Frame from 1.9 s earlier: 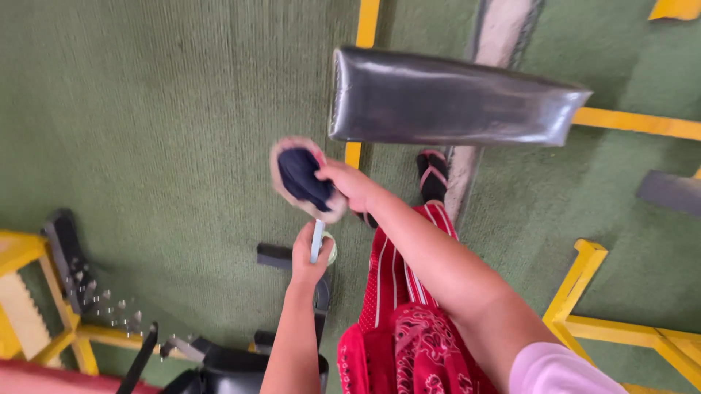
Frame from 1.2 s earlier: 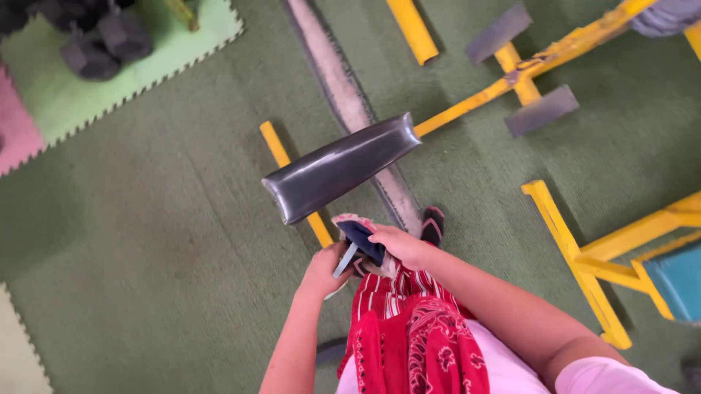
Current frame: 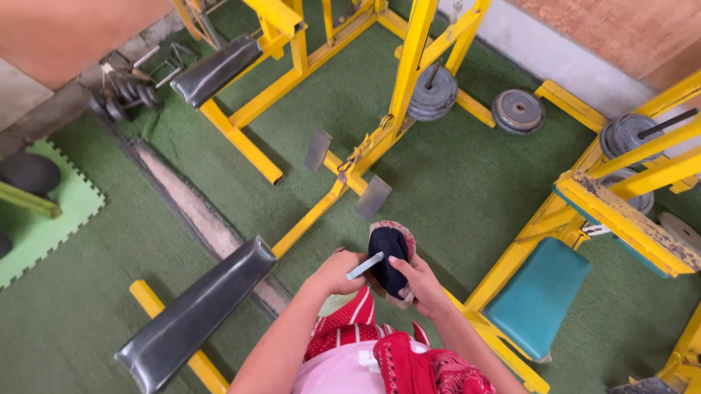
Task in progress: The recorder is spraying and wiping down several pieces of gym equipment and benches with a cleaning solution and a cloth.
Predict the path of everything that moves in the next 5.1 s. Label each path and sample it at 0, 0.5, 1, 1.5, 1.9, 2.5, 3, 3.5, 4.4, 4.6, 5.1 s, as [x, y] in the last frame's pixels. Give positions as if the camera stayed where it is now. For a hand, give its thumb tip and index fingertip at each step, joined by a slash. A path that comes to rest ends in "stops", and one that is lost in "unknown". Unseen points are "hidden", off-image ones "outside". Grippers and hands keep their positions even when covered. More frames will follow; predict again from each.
navy and red cleaning cloth: [390, 260] [406, 148] [420, 89] outside outside outside outside outside outside outside outside
pale green spray bottle: [353, 280] [374, 164] [384, 98] [419, 26] outside outside outside outside outside stops
left hand: [364, 277]/[367, 270] [384, 165]/[389, 155] [404, 93]/[400, 87] [435, 8]/[430, 4] outside outside outside outside outside outside outside
right hand: [394, 258]/[390, 252] [410, 144]/[405, 147] [430, 78]/[421, 83] outside outside outside outside outside outside outside outside

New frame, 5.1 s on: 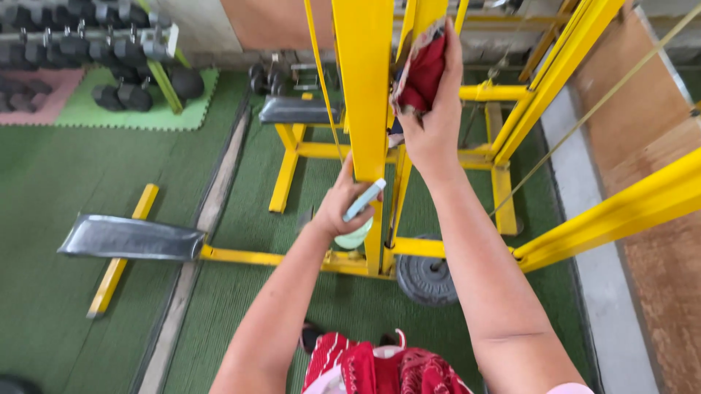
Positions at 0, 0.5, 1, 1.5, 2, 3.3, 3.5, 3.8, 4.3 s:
navy and red cleaning cloth: [422, 74] [395, 214] [394, 290] [389, 283] [377, 299] [439, 238] [393, 258] [391, 292] [423, 317]
pale green spray bottle: [358, 219] [368, 208] [364, 207] [351, 301] [343, 314] [370, 295] [363, 300] [346, 305] [388, 319]
left hand: [368, 209]/[378, 195] [373, 200]/[385, 190] [369, 205]/[380, 194] [362, 294]/[370, 284] [356, 311]/[359, 299] [377, 292]/[382, 282] [370, 295]/[376, 284] [357, 303]/[362, 291] [391, 320]/[395, 310]
right hand: [407, 103]/[450, 39] [393, 215]/[401, 194] [396, 276]/[408, 269] [409, 281]/[396, 274] [382, 302]/[378, 298] [426, 255]/[435, 236] [391, 265]/[393, 252] [398, 296]/[393, 290] [429, 322]/[429, 315]

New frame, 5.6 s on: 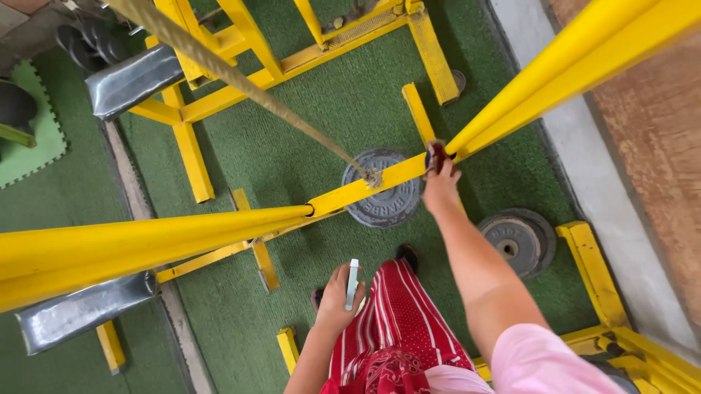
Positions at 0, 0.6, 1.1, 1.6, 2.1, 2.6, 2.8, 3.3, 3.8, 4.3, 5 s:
navy and red cleaning cloth: [435, 159] [385, 259] [494, 182] [477, 164] [468, 153] hidden hidden [531, 103] [457, 157] [468, 156] [466, 136]
pale green spray bottle: [353, 291] [359, 280] [370, 270] [434, 254] [440, 257] [532, 191] [537, 184] [529, 144] [544, 127] [509, 139] [480, 158]
left hand: [362, 284]/[356, 267] [361, 278]/[364, 247] [386, 266]/[392, 245] [452, 240]/[456, 221] [456, 241]/[453, 217] [553, 175]/[573, 142] [562, 172]/[581, 143] [535, 149]/[547, 119] [539, 122]/[565, 95] [505, 141]/[521, 122] [477, 159]/[481, 147]
right hand: [427, 185]/[431, 160] [392, 267]/[382, 255] [503, 196]/[510, 163] unknown

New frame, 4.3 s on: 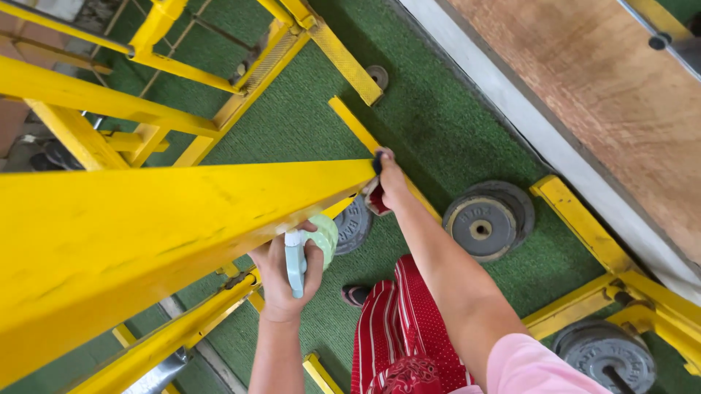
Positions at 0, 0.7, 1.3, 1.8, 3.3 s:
navy and red cleaning cloth: [376, 188] [374, 164] [376, 195] [361, 184] [354, 199]
pale green spray bottle: [309, 248] [357, 214] [350, 220] [321, 298] [284, 372]
left hand: [310, 248]/[313, 230] [356, 215]/[355, 203] [350, 217]/[351, 207] [326, 289]/[327, 271] [291, 373]/[278, 351]
right hand: [384, 159]/[373, 164] [373, 155]/[364, 154] [388, 181]/[382, 180] [371, 168]/[363, 169] [329, 229]/[330, 217]

